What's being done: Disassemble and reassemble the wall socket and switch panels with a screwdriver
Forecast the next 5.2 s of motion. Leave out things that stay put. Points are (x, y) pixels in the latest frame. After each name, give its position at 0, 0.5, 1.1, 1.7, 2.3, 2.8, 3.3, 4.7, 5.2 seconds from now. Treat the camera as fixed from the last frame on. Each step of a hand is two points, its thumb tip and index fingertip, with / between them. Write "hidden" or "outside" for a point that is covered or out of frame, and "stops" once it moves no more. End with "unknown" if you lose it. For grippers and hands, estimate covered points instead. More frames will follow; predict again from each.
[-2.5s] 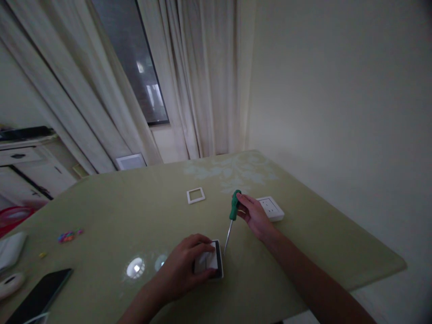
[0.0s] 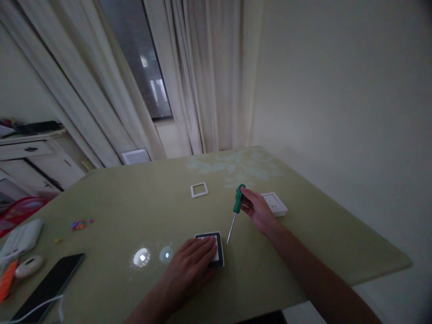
green-handled screwdriver: (236, 210) (238, 208) (237, 209) (237, 210) (238, 208) (263, 182) (280, 170) (286, 168) (240, 191)
wall switch box with dark interior: (209, 250) (212, 246) (211, 246) (211, 248) (211, 248) (212, 249) (243, 220) (264, 192) (257, 192)
white switch frame with large opening: (199, 190) (199, 190) (199, 190) (199, 190) (206, 231) (212, 245) (244, 217) hidden (257, 188)
white switch rocker: (214, 248) (216, 245) (217, 244) (215, 246) (215, 246) (216, 246) (247, 217) hidden (261, 188)
left hand: (215, 264)/(219, 248) (215, 260)/(218, 238) (209, 262)/(218, 242) (202, 205)/(204, 199) (205, 242)/(201, 244) (208, 267)/(217, 233) (245, 233)/(248, 210) (277, 201)/(272, 181) (223, 219)/(221, 196)
right hand: (241, 188)/(241, 192) (243, 187)/(243, 191) (243, 187)/(242, 191) (242, 188)/(241, 191) (243, 187)/(243, 190) (272, 173)/(274, 177) (282, 171)/(290, 174) (286, 171)/(284, 175) (235, 197)/(234, 196)

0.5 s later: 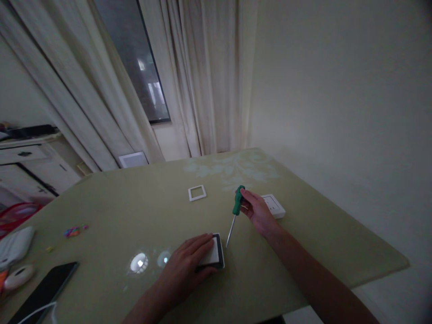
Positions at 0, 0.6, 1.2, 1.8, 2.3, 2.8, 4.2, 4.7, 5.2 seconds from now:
green-handled screwdriver: (236, 212) (235, 213) (234, 214) (235, 212) (261, 185) (277, 172) (282, 171) (238, 195) (204, 224)
wall switch box with dark interior: (209, 252) (209, 252) (209, 254) (209, 254) (209, 254) (241, 224) (262, 194) (255, 195) (255, 195)
white switch frame with large opening: (197, 193) (197, 193) (197, 193) (203, 237) (209, 251) (242, 221) hidden (255, 191) (255, 191)
white switch rocker: (213, 251) (214, 250) (213, 252) (213, 252) (213, 252) (245, 221) hidden (258, 191) (258, 191)
left hand: (212, 266)/(216, 243) (206, 269)/(215, 247) (199, 209)/(202, 203) (202, 248)/(198, 250) (206, 274)/(215, 239) (243, 237)/(245, 214) (275, 204)/(269, 184) (221, 223)/(219, 200) (220, 261)/(219, 217)
right hand: (240, 190)/(240, 194) (240, 191)/(239, 195) (239, 192)/(238, 195) (240, 191)/(240, 194) (269, 175)/(271, 180) (279, 174)/(286, 177) (283, 174)/(281, 178) (232, 200)/(231, 200) (193, 234)/(202, 229)

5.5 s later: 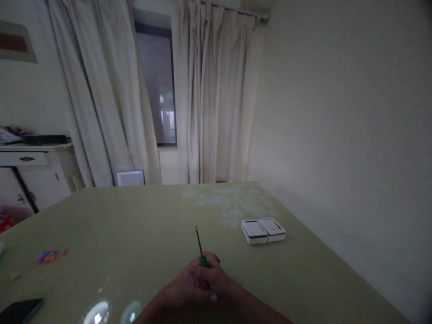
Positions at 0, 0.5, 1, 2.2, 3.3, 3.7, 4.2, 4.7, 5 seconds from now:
green-handled screwdriver: (203, 257) (201, 258) (201, 259) (201, 261) (206, 248) (288, 214) (277, 219) (215, 247) (217, 246)
wall switch box with dark interior: (254, 233) (254, 233) (254, 233) (254, 233) (254, 233) (254, 233) (247, 233) (177, 268) (175, 286)
white wall socket box: (273, 230) (273, 230) (273, 230) (273, 230) (273, 230) (273, 230) (265, 231) (204, 266) (207, 271)
white switch frame with large opening: (254, 229) (254, 229) (254, 229) (254, 229) (254, 229) (254, 229) (247, 227) (177, 263) (171, 276)
white socket frame: (273, 227) (273, 227) (273, 227) (273, 227) (273, 227) (273, 227) (266, 228) (205, 262) (207, 267)
white switch rocker: (250, 229) (250, 229) (250, 229) (250, 229) (250, 229) (250, 229) (243, 229) (172, 265) (170, 277)
white switch rocker: (257, 229) (257, 229) (257, 229) (257, 229) (257, 229) (257, 229) (251, 229) (182, 264) (179, 276)
left hand: (215, 307)/(218, 266) (214, 312)/(214, 271) (215, 314)/(213, 274) (218, 315)/(216, 272) (215, 288)/(217, 262) (228, 262)/(223, 254) (248, 238)/(245, 225) (176, 283)/(176, 251) (169, 302)/(173, 270)
right hand: (190, 269)/(199, 270) (190, 272)/(196, 274) (189, 273)/(196, 276) (189, 273)/(195, 281) (197, 249)/(202, 263) (283, 214)/(281, 220) (269, 223)/(273, 226) (209, 258)/(217, 254) (210, 254)/(219, 259)

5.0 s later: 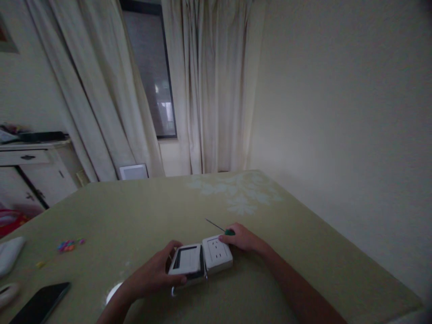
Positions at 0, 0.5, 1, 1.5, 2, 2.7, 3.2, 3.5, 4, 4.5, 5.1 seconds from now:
green-handled screwdriver: (225, 231) (228, 227) (221, 239) (223, 233) (212, 215) (220, 240) (212, 246) (223, 250) (224, 259) (228, 261) (230, 259)
white switch frame with large opening: (185, 259) (165, 233) (170, 236) (176, 235) stops
white socket frame: (217, 250) (218, 250) (216, 251) (216, 235) (208, 222) stops
white switch rocker: (194, 258) (193, 264) (193, 264) (193, 264) (193, 264) (193, 264) (193, 264) (191, 270) (190, 269) (188, 266) (157, 253)
left hand: (185, 281)/(186, 254) (166, 240)/(155, 228) (169, 243)/(162, 230) (174, 237)/(175, 227) (193, 289)/(195, 250) (204, 275)/(207, 250) (202, 272)/(206, 252) (202, 271)/(206, 251) (200, 271)/(203, 251) (200, 264)/(201, 252) (167, 257)/(167, 248)
right hand: (219, 239)/(228, 242) (221, 232)/(223, 237) (220, 269)/(211, 236) (217, 257)/(212, 225) (207, 224)/(207, 213) (226, 242)/(217, 245) (217, 250)/(212, 244) (224, 258)/(220, 248) (224, 269)/(221, 258) (227, 266)/(224, 256) (229, 268)/(226, 256)

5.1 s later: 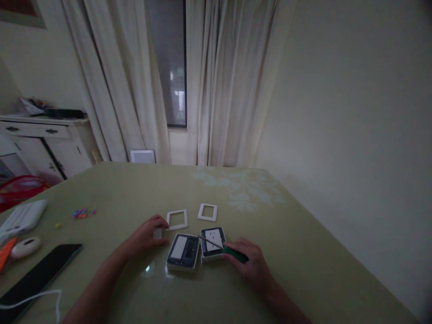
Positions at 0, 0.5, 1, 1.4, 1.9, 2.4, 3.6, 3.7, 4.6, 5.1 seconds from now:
green-handled screwdriver: (225, 249) (209, 248) (204, 237) (211, 247) (210, 251) (209, 251) (204, 243) (206, 240) stops
left hand: (166, 237)/(167, 230) (198, 243)/(205, 241) (192, 239)/(202, 238) (194, 242)/(202, 243) (193, 240)/(196, 246) (181, 227)/(190, 237) (188, 229)/(196, 236) stops
right hand: (223, 257)/(222, 246) (208, 256)/(211, 251) (202, 245)/(205, 238) (208, 258)/(207, 249) (206, 260)/(206, 251) (208, 258)/(206, 250) (204, 250)/(208, 247) (204, 249)/(206, 244) (208, 246)/(206, 242) (207, 244)/(207, 241)

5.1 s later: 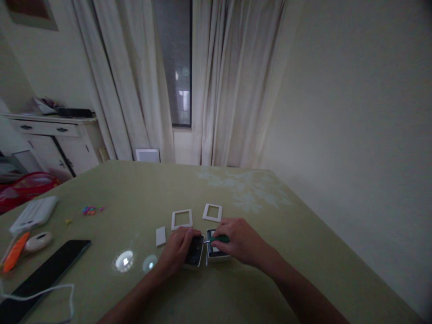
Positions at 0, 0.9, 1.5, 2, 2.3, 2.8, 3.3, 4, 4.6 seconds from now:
green-handled screwdriver: (213, 239) (218, 238) (220, 244) (224, 238) stops
white switch rocker: hidden hidden hidden (182, 229) (174, 230) (161, 232) (160, 238) (155, 240) (155, 231)
white switch rocker: (161, 236) (161, 236) (161, 236) (161, 236) (161, 236) (161, 236) (172, 237) (165, 242) (164, 226)
left hand: (194, 227)/(201, 235) (200, 242)/(207, 234) (196, 239)/(201, 240) (188, 224)/(190, 229) (177, 214)/(178, 220) (170, 232)/(172, 224) (165, 248)/(167, 241) (153, 251)/(164, 242) (161, 234)/(163, 229)
right hand: (213, 245)/(213, 242) (214, 243)/(215, 239) (220, 247)/(219, 243) (224, 241)/(224, 238) (225, 237)/(225, 237) (227, 235)/(226, 235) (226, 234)/(226, 237) stops

